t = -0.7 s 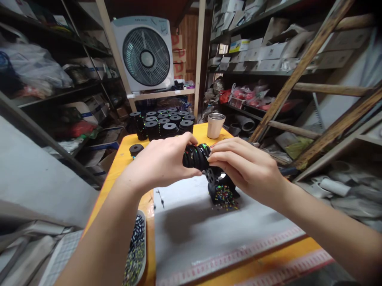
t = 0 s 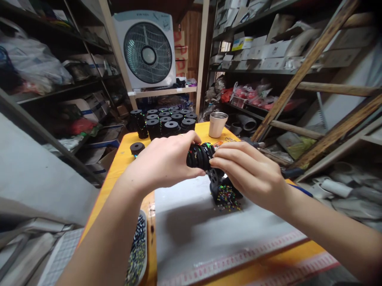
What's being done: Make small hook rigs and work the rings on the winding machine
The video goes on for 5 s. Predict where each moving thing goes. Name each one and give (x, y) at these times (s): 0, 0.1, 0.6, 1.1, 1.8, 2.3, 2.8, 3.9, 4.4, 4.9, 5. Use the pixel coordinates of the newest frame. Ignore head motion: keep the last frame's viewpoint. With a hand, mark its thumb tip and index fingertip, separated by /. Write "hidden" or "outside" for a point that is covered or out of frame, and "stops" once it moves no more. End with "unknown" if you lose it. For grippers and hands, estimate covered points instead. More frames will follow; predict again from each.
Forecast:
row of black foam rings wound with line: (191, 156) (191, 156) (190, 156) (191, 156) (188, 158) (185, 159) stops
left hand: (204, 170)/(199, 146) (204, 170)/(199, 146) (204, 170)/(199, 147) (202, 170)/(199, 147) (196, 175)/(193, 141) (187, 171)/(188, 143) stops
right hand: (223, 169)/(214, 163) (223, 169)/(214, 163) (223, 166)/(217, 164) (221, 170)/(212, 165) (250, 196)/(239, 182) (236, 195)/(228, 188) (220, 166)/(214, 165) (220, 169)/(211, 167) (223, 178)/(210, 167) (244, 211)/(234, 210) (237, 211)/(231, 216)

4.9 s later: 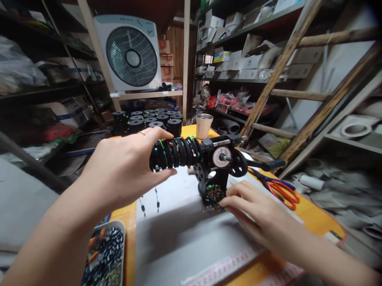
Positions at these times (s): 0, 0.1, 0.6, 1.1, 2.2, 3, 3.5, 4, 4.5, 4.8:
row of black foam rings wound with line: (164, 155) (165, 155) (165, 154) (164, 155) (165, 156) (163, 155) (164, 155) (165, 153) (151, 156) (151, 156)
left hand: (171, 166)/(169, 140) (171, 166)/(169, 139) (170, 166)/(170, 138) (169, 165)/(171, 139) (168, 169)/(171, 139) (168, 168)/(170, 140) (168, 168)/(169, 140) (175, 168)/(172, 135) (121, 174)/(124, 138) (131, 188)/(128, 133)
right hand: (233, 209)/(223, 209) (226, 210)/(220, 216) (207, 211)/(206, 216) (185, 142)/(180, 142) (187, 143)/(183, 147) (190, 153)/(182, 154) (191, 160)/(181, 158) (217, 205)/(207, 207) (217, 208)/(212, 215) (209, 203)/(200, 208)

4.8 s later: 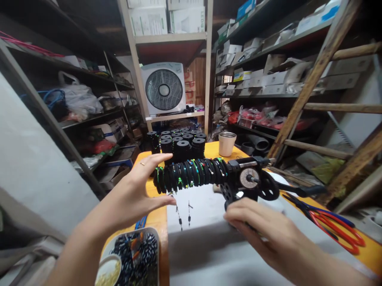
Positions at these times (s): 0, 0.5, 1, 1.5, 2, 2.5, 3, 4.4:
row of black foam rings wound with line: (190, 174) (184, 177) (183, 177) (180, 178) (175, 177) (189, 171) (186, 175) (189, 175)
left hand: (174, 197)/(173, 156) (181, 193)/(183, 166) (181, 195)/(181, 165) (179, 191)/(181, 169) (176, 189)/(181, 168) (178, 187)/(180, 167) (183, 200)/(182, 163) (176, 193)/(174, 164)
right hand: (239, 220)/(231, 223) (188, 170)/(184, 169) (191, 169)/(184, 168) (188, 174)/(182, 178) (181, 192)/(181, 189) (187, 200)/(184, 190) (236, 231)/(232, 225) (247, 247)/(241, 247)

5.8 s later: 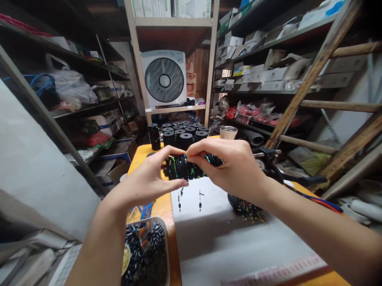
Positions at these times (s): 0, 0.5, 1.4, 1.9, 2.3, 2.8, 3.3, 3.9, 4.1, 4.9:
row of black foam rings wound with line: (192, 167) (192, 168) (191, 170) (190, 169) (190, 166) (198, 164) (188, 169) (183, 171) stops
left hand: (188, 182)/(185, 158) (188, 181)/(186, 157) (188, 181)/(186, 160) (189, 181)/(187, 158) (188, 183)/(186, 156) (174, 185)/(175, 156) (174, 186)/(174, 160) (174, 185)/(172, 162) (175, 184)/(173, 162) (173, 187)/(168, 166)
right hand: (195, 156)/(190, 157) (198, 157)/(191, 160) (199, 158)/(188, 166) (196, 163)/(190, 167) (210, 178)/(192, 170) (231, 220)/(228, 224) (178, 155)/(175, 159) (173, 156)/(170, 161) (173, 157)/(170, 161) (173, 162)/(170, 168)

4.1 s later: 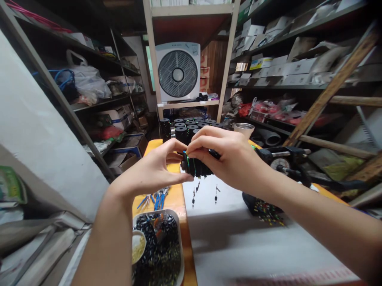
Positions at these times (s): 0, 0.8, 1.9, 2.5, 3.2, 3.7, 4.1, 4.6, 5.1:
row of black foam rings wound with line: (202, 165) (202, 166) (220, 159) (221, 159) (210, 160) (209, 162) (209, 161) (221, 157) (219, 160)
left hand: (195, 177)/(192, 155) (193, 179)/(188, 159) (192, 152)/(189, 157) (196, 154)/(197, 146) (197, 168)/(197, 150) (197, 167)/(199, 150) (197, 169)/(197, 150) (200, 163)/(198, 140) (177, 159)/(202, 160)
right hand: (194, 149)/(191, 154) (195, 154)/(192, 161) (274, 180)/(263, 152) (256, 168)/(250, 141) (217, 161)/(217, 165) (208, 155)/(209, 157) (209, 143)/(206, 146) (193, 124)/(196, 130) (208, 167)/(212, 163)

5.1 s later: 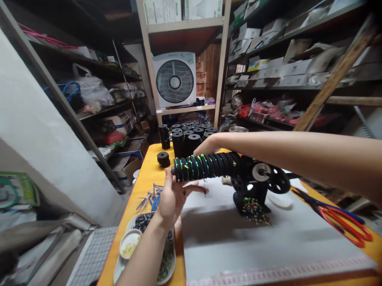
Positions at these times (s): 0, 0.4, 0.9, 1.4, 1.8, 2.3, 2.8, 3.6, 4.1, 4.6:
left hand: (168, 166)/(191, 167) (186, 193)/(192, 188) (203, 208)/(212, 209) (201, 220)/(207, 221) (196, 207)/(201, 210) (186, 178)/(203, 164) (192, 158)/(200, 149) (184, 150)/(189, 149) (199, 180)/(201, 155) (201, 174)/(203, 158)
right hand: (199, 172)/(202, 168) (200, 165)/(198, 165) (203, 154)/(210, 164) (199, 153)/(213, 160) (196, 156)/(206, 163) (212, 132)/(206, 133) (266, 223)/(264, 226) (248, 242)/(247, 250) (235, 195)/(233, 195) (207, 162)/(206, 163)

